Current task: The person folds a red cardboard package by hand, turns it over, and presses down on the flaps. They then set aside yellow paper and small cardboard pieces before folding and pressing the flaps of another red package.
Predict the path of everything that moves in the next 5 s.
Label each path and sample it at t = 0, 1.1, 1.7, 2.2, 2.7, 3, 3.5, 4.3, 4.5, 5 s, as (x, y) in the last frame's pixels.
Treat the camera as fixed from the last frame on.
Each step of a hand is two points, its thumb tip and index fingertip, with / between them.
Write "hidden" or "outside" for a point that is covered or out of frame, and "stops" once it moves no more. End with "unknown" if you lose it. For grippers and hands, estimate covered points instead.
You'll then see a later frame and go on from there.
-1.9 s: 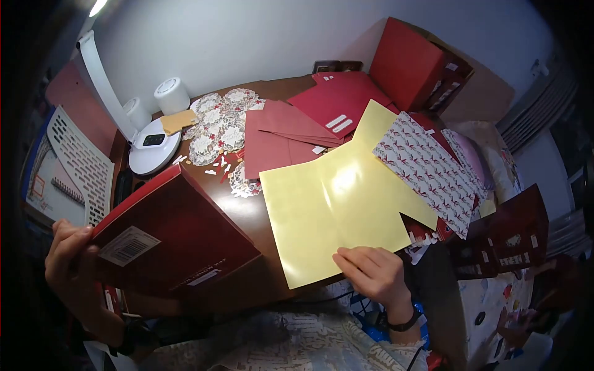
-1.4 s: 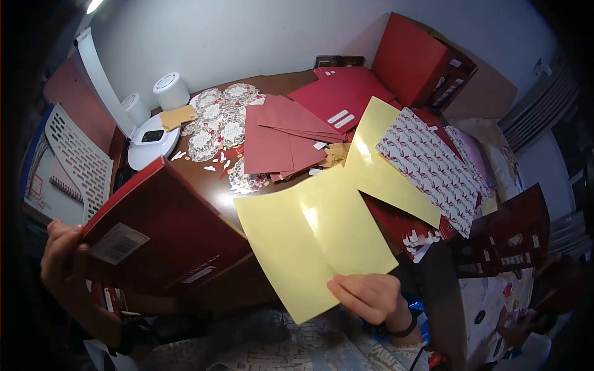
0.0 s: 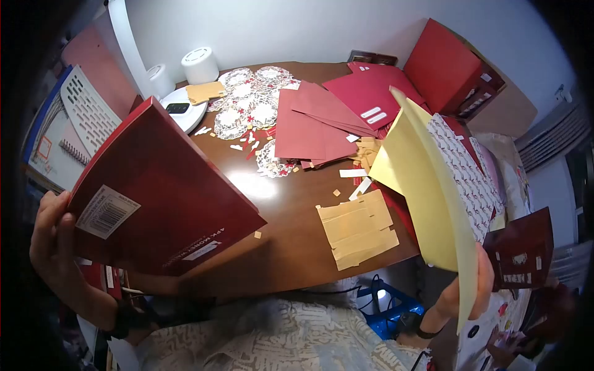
red cardboard package with barcode: (158, 195) (147, 170) (157, 181) (162, 183) (161, 181) (162, 179) (161, 181) stops
glossy yellow backing sheet: (434, 199) (335, 237) (328, 232) stops
clump of tan paper scraps: (368, 153) (368, 153) (368, 153) (368, 153) (382, 148) (386, 151) (372, 153) (373, 161) (370, 163) (371, 130)
glossy yellow backing sheet: (392, 158) (392, 158) (404, 126) (404, 120) stops
left hand: (62, 217)/(60, 197) (58, 191)/(57, 176) (60, 200)/(58, 184) (63, 196)/(60, 178) (62, 204)/(59, 184) (63, 199)/(61, 180) (64, 199)/(59, 181) stops
right hand: (470, 265)/(479, 250) (360, 290)/(353, 275) (415, 187)/(412, 162) (385, 197)/(368, 166) (414, 169)/(404, 146) (413, 169)/(410, 142) (376, 218)/(374, 190) (375, 197)/(372, 176) (385, 196)/(379, 174) (389, 160)/(387, 115)

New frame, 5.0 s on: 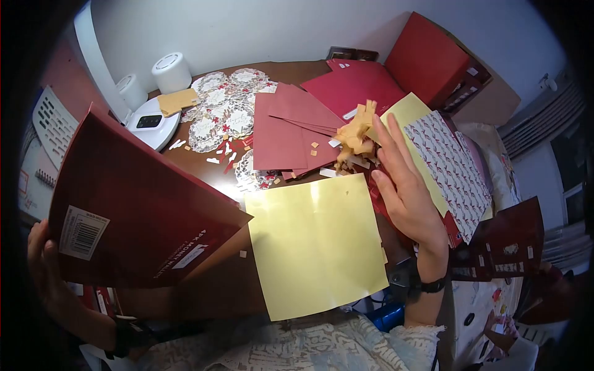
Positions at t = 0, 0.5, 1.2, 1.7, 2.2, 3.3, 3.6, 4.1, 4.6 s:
red cardboard package with barcode: (137, 209) (137, 207) (138, 208) (137, 208) (138, 208) (141, 210) (135, 205) (126, 200) (128, 205)
glossy yellow backing sheet: (316, 247) (315, 251) (315, 253) (303, 275) (300, 274) (332, 247) (331, 248) (317, 248) (317, 248)
square tan paper sheet: hidden hidden hidden (369, 242) (363, 244) (394, 216) (404, 208) (424, 192) (326, 232)
right hand: (378, 169)/(375, 121) (354, 232)/(348, 207) (367, 200)/(364, 172) (332, 293)/(322, 256) (352, 268)/(371, 233) (382, 224)/(390, 203) (389, 216)/(384, 206) (462, 212)/(470, 194) (370, 217)/(371, 197)

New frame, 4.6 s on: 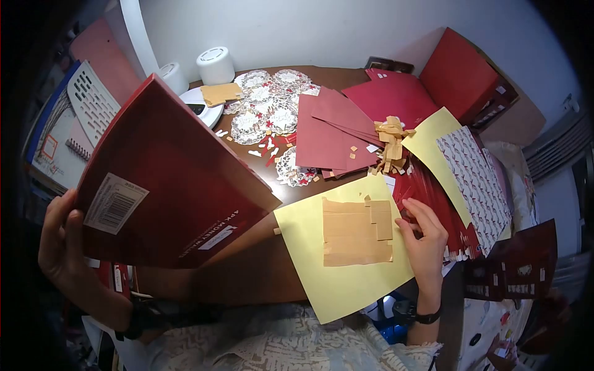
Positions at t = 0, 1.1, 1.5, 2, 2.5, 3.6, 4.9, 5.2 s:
square tan paper sheet: (357, 232) (366, 231) (373, 239) (413, 243) (428, 244) (377, 279) (396, 258) (396, 258)
right hand: (400, 220)/(403, 202) (383, 226)/(390, 209) (390, 221)/(394, 201) (417, 229)/(419, 205) (434, 224)/(437, 203) (379, 277)/(382, 248) (330, 303)/(329, 264) (333, 300)/(325, 268)

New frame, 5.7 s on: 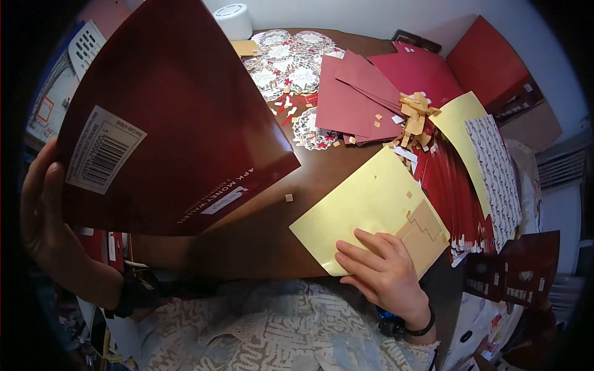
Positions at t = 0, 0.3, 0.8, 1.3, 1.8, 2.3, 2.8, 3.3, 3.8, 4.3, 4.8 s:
red cardboard package with barcode: (170, 127) (172, 127) (174, 126) (176, 126) (178, 127) (177, 127) (176, 128) (180, 126) (182, 126) (207, 139) (469, 334)
glossy yellow backing sheet: (369, 218) (372, 219) (374, 219) (376, 227) (376, 224) (377, 226) (378, 229) (381, 230) (384, 231) (434, 370) (434, 370)
right hand: (342, 282)/(340, 256) (353, 276)/(348, 263) (354, 278)/(352, 268) (351, 273)/(353, 264) (344, 279)/(346, 266) (348, 282)/(347, 272) (349, 281)/(347, 272) (351, 283)/(348, 275) (346, 280)/(347, 272) (384, 248)/(379, 246) outside

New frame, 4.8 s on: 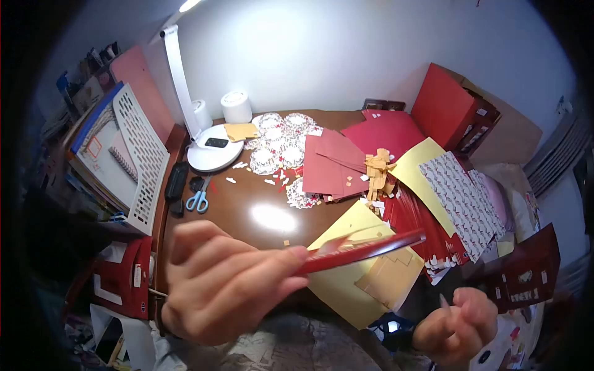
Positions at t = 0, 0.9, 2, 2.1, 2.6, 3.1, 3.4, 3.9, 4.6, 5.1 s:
red cardboard package with barcode: (357, 252) (378, 313) (379, 314) (379, 314) (378, 314) (377, 315) (377, 317) (375, 318) (360, 313) (348, 310)
left hand: (299, 282)/(285, 253) (328, 335)/(326, 328) (328, 337)/(321, 332) (329, 335)/(319, 329) (327, 336)/(319, 329) (326, 337)/(316, 331) (326, 339)/(315, 334) (326, 339)/(315, 336) (324, 329)/(312, 324) (321, 330)/(315, 320)
right hand: (416, 325)/(448, 319) (358, 350)/(359, 356) (355, 357)/(346, 351) (354, 356)/(346, 350) (350, 351)/(352, 352) (358, 357)/(362, 359) (357, 360)/(368, 364) (357, 365)/(375, 369) (376, 345)/(395, 330) (368, 319)/(367, 307)

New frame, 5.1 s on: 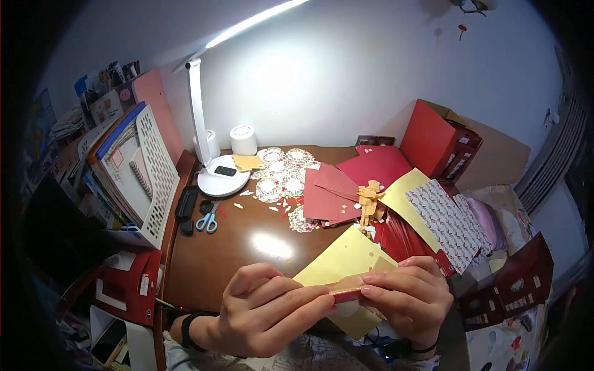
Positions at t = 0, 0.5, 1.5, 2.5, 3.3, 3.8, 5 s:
red cardboard package with barcode: (347, 292) (346, 291) (348, 293) (355, 297) (342, 293) (347, 290) (326, 239)
left hand: (326, 311)/(323, 298) (322, 312)/(320, 298) (307, 309)/(327, 294) (318, 332)/(362, 289) (324, 321)/(356, 273) (337, 319)/(347, 262) (251, 217)/(264, 207)
right hand: (363, 302)/(361, 289) (368, 300)/(361, 291) (371, 301)/(362, 290) (379, 283)/(378, 273) (377, 276)/(381, 265) (375, 279)/(377, 269) (343, 311)/(336, 304)

